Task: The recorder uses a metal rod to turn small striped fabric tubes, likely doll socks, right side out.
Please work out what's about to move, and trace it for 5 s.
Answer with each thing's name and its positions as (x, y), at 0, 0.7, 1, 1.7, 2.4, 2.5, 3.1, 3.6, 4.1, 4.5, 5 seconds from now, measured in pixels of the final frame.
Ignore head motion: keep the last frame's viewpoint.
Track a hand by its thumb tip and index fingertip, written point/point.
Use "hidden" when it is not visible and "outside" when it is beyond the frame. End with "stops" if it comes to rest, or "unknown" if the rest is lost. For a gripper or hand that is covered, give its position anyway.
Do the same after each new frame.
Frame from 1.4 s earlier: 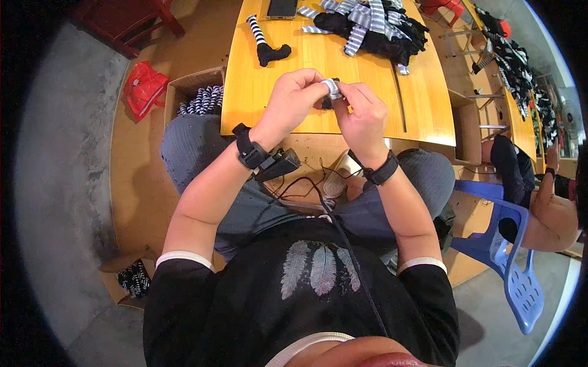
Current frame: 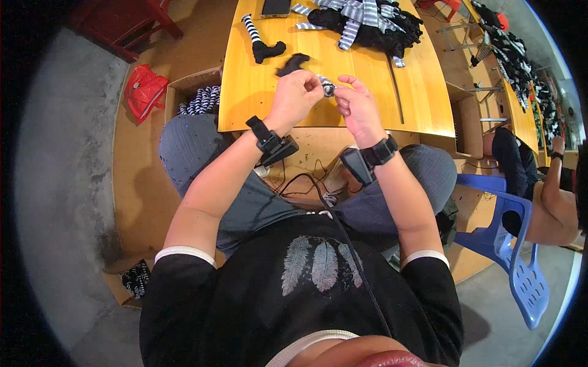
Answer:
black and white striped doll sock: (317, 79) (305, 77) (320, 75) (324, 82) (323, 85) (319, 84) (326, 73) (319, 80) (325, 76) (311, 79) (321, 73)
left hand: (318, 89)/(316, 87) (332, 101)/(331, 101) (319, 86)/(316, 83) (312, 75)/(314, 77) (317, 80)/(321, 82) (315, 77)/(319, 79) (316, 74)/(317, 76) (312, 70)/(315, 74) (313, 67)/(316, 70) (311, 69)/(312, 71) (310, 62)/(312, 64)
right hand: (337, 90)/(341, 79) (334, 91)/(333, 77) (333, 89)/(335, 74) (333, 91)/(330, 74) (326, 92)/(326, 79) (327, 88)/(328, 80) (328, 84)/(334, 83) (330, 81)/(337, 84) (331, 75)/(340, 77) (326, 77)/(331, 80) (335, 68)/(338, 72)

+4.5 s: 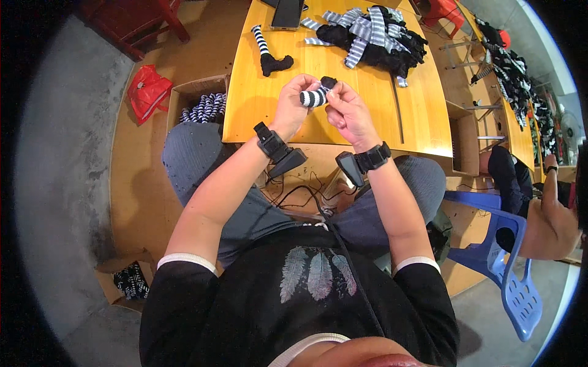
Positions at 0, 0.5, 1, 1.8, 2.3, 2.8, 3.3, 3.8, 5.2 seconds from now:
black and white striped doll sock: (317, 95) (326, 89) (317, 88) (313, 103) (310, 126) (316, 79) (283, 79) (286, 73) (296, 75)
thin metal rod: (398, 108) (398, 108) (398, 108) (398, 108) (398, 108) (398, 108) (398, 108) (389, 103) (317, 135)
left hand: (317, 85)/(318, 87) (317, 77)/(318, 79) (310, 70)/(311, 73) (321, 80)/(323, 81) (336, 93)/(338, 93) (323, 75)/(327, 69) (281, 53)/(288, 63) (266, 48)/(293, 62) (299, 52)/(307, 80)
right hand: (332, 94)/(336, 96) (340, 85)/(344, 89) (329, 85)/(331, 87) (332, 87)/(332, 87) (325, 129)/(309, 106) (335, 93)/(331, 71) (395, 107)/(403, 104) (399, 126)/(398, 117) (324, 142)/(318, 139)

